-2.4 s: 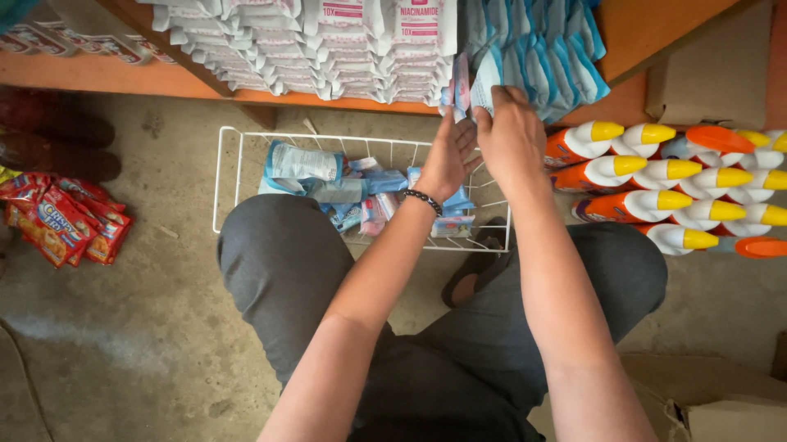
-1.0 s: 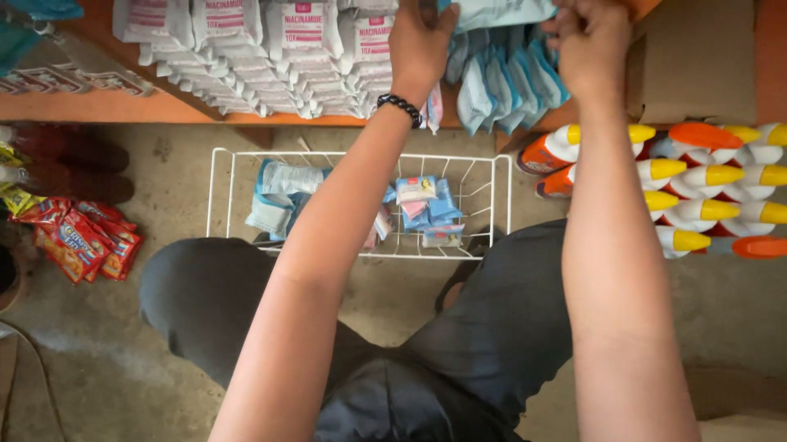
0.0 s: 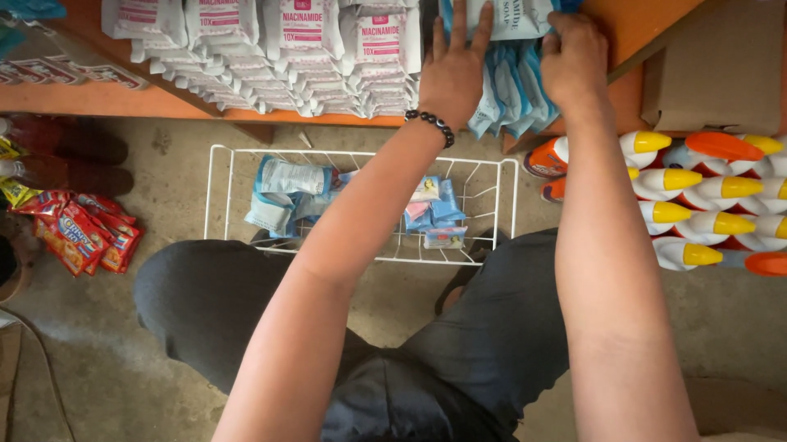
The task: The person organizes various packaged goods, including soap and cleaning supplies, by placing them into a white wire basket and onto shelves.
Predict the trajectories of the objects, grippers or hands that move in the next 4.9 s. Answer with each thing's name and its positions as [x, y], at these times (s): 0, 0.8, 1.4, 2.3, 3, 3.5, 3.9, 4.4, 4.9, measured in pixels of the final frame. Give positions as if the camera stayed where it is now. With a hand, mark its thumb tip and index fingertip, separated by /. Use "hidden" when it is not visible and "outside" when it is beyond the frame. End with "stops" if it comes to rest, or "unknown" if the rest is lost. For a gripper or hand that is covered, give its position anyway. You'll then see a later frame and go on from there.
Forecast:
blue and white soap pouch: [487, 101] [482, 108] [494, 127] [499, 22] [480, 13] [487, 18] [490, 20] [498, 17] [498, 17]
blue and white soap pouch: hidden hidden hidden [503, 119] [503, 119] [503, 119] [503, 119] [501, 119] [479, 153]
left hand: [463, 64]/[488, 2] [461, 159]/[458, 142] [468, 161]/[462, 155] [441, 53]/[441, 26] [434, 38]/[428, 27] [461, 53]/[439, 10] [462, 61]/[451, 29] [473, 186]/[476, 179] [459, 179]/[473, 188]
right hand: [550, 35]/[550, 15] [497, 111]/[510, 103] [531, 116]/[536, 99] [548, 57]/[539, 42] [528, 61]/[515, 35] [531, 53]/[536, 16] [549, 51]/[551, 16] [515, 115]/[523, 96] [506, 131]/[501, 122]

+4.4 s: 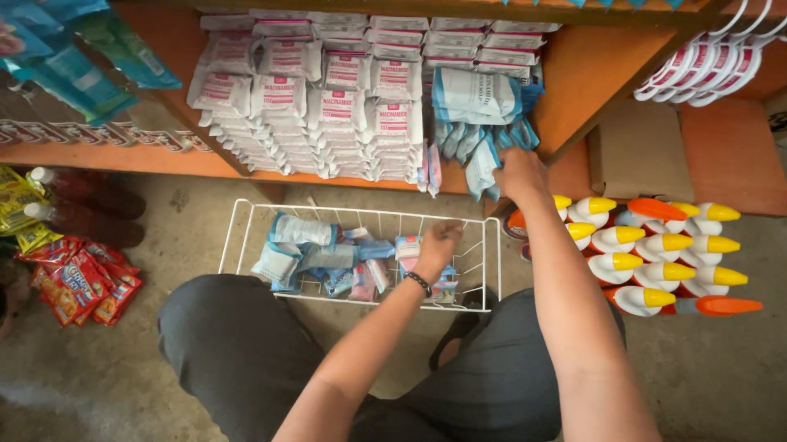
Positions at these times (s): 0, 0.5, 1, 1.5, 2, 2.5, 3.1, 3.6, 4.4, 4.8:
blue and white soap pouch: [482, 169] [465, 194] [487, 142] [490, 96] [481, 77] stops
blue and white soap pouch: hidden hidden [506, 171] [506, 171] [506, 171] [506, 171] [506, 171] [506, 171] [442, 208] [447, 161]
left hand: [459, 230]/[461, 225] [446, 223]/[459, 234] [445, 170]/[428, 160] [449, 107]/[440, 96] [437, 86]/[431, 70] [434, 82]/[431, 68] [426, 100]/[422, 78] [433, 232]/[432, 220] [432, 234]/[416, 223] [417, 203]/[410, 190]
right hand: [493, 170]/[499, 156] [487, 180]/[483, 174] [522, 155]/[531, 129] [531, 119]/[526, 109] [526, 106]/[513, 86] [515, 100]/[511, 83] [531, 111]/[527, 84] [540, 140]/[545, 148] [468, 193]/[472, 194] [489, 167]/[484, 162]

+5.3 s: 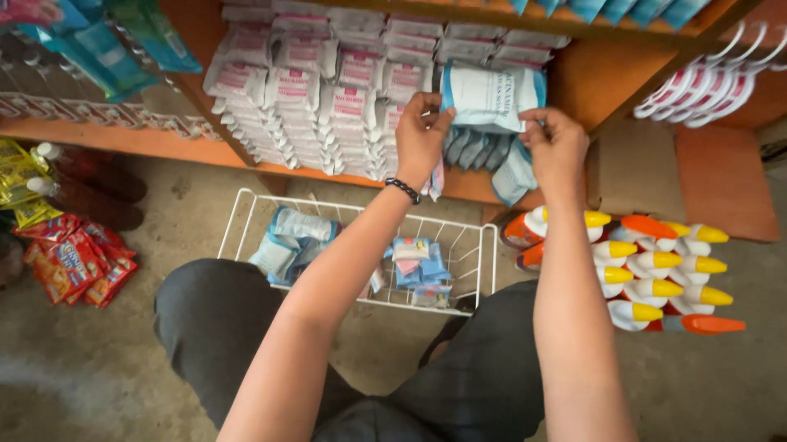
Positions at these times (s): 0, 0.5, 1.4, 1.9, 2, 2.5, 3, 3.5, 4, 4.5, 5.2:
blue and white soap pouch: [492, 97] [491, 84] [484, 82] [480, 86] [483, 86] [482, 85] [482, 86] [484, 85] [483, 101] stops
left hand: [455, 109]/[446, 101] [449, 91]/[441, 77] [438, 87]/[433, 71] [443, 92]/[429, 56] [451, 107]/[459, 66] [455, 120]/[467, 80] [452, 116]/[442, 65] [451, 121]/[446, 80] [557, 303]/[555, 275] [544, 281]/[540, 242] [541, 313]/[540, 272]
right hand: [528, 121]/[526, 112] [521, 118]/[519, 102] [507, 121]/[509, 94] [503, 124]/[511, 91] [504, 125]/[510, 91] [506, 127]/[512, 93] [512, 123]/[529, 80] [516, 125]/[524, 86] [530, 116]/[541, 81] [531, 118]/[544, 85] [538, 128]/[546, 98]

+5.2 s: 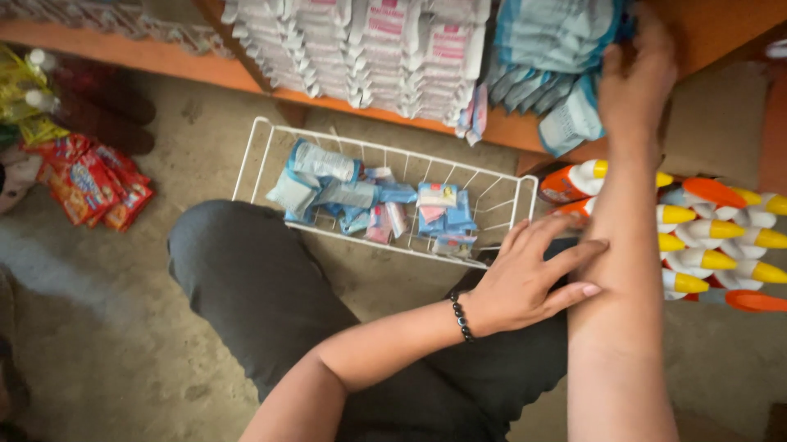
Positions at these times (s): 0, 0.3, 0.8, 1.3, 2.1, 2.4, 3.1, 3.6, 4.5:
blue and white soap pouch: [346, 194] [346, 194] [346, 194] [343, 177] [341, 182] [384, 189] [421, 176] [409, 188] [393, 145]
left hand: [590, 290]/[595, 242] [491, 210]/[482, 184] [369, 177]/[365, 171] [363, 185]/[356, 182] [350, 183]/[349, 181] [403, 181]/[401, 176] [417, 156]/[406, 177] [394, 155]/[403, 171] [367, 150]/[392, 154]
right hand: [613, 57]/[634, 14] [616, 69]/[616, 49] [443, 159]/[445, 147] [420, 200]/[419, 195] [397, 219]/[397, 202] [403, 192]/[406, 180] [446, 153]/[436, 155] [440, 158]/[426, 173] [421, 170]/[419, 166]

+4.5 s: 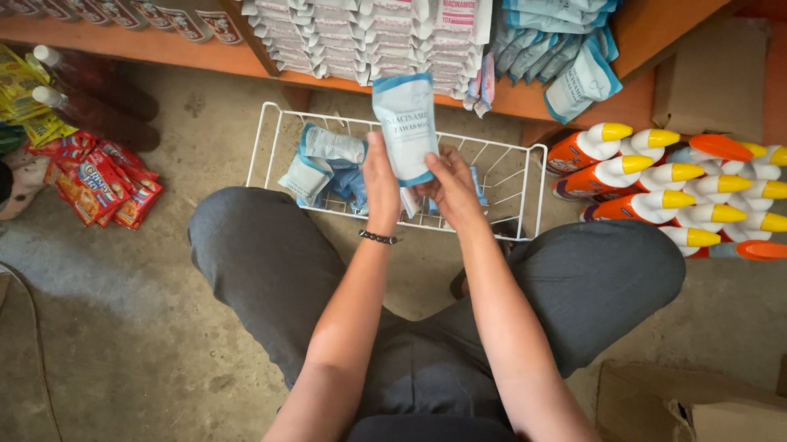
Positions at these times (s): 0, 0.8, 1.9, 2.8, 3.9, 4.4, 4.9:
blue and white soap pouch: [407, 129] [423, 147] [563, 76] [668, 30] outside outside outside
left hand: [375, 138]/[399, 140] [401, 144]/[407, 166] [497, 134]/[481, 113] [603, 90]/[602, 87] [636, 74]/[620, 29] [643, 74]/[613, 31] [631, 65]/[619, 27]
right hand: [431, 155]/[427, 151] [421, 173]/[426, 157] [514, 115]/[529, 105] [709, 28]/[705, 5] [680, 4]/outside [674, 10]/outside [678, 16]/outside

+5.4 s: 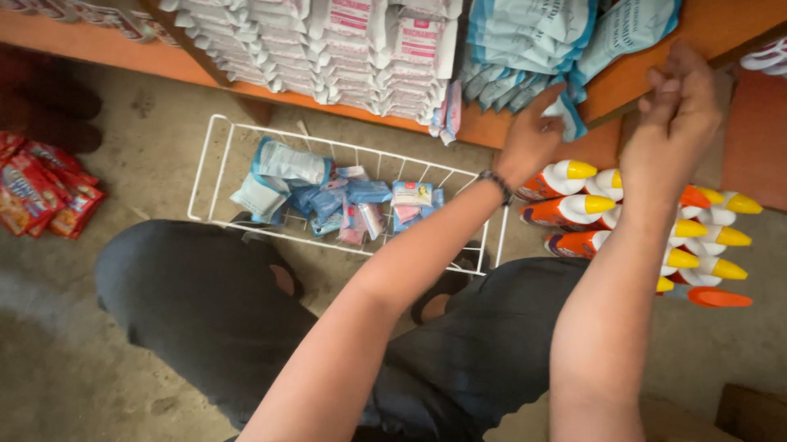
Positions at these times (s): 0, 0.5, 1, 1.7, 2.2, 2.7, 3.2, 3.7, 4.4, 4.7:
blue and white soap pouch: [291, 163] [291, 163] [291, 163] [306, 171] [315, 167] [409, 152] [457, 158] [479, 219] [441, 251] [435, 266]
left hand: [557, 122]/[562, 83] [366, 190]/[342, 174] [312, 193]/[309, 185] [319, 200]/[335, 188] [322, 183]/[352, 180] [381, 168]/[388, 163] [398, 163]/[410, 159] [419, 202]/[428, 194] [420, 214]/[415, 214] [426, 217]/[420, 216]
right hand: [678, 82]/[681, 39] [426, 157]/[427, 148] [356, 180]/[351, 173] [325, 190]/[331, 168] [337, 186]/[348, 172] [393, 171]/[397, 161] [475, 161]/[476, 147] [502, 204]/[500, 183] [454, 241]/[455, 221] [418, 244]/[448, 225]

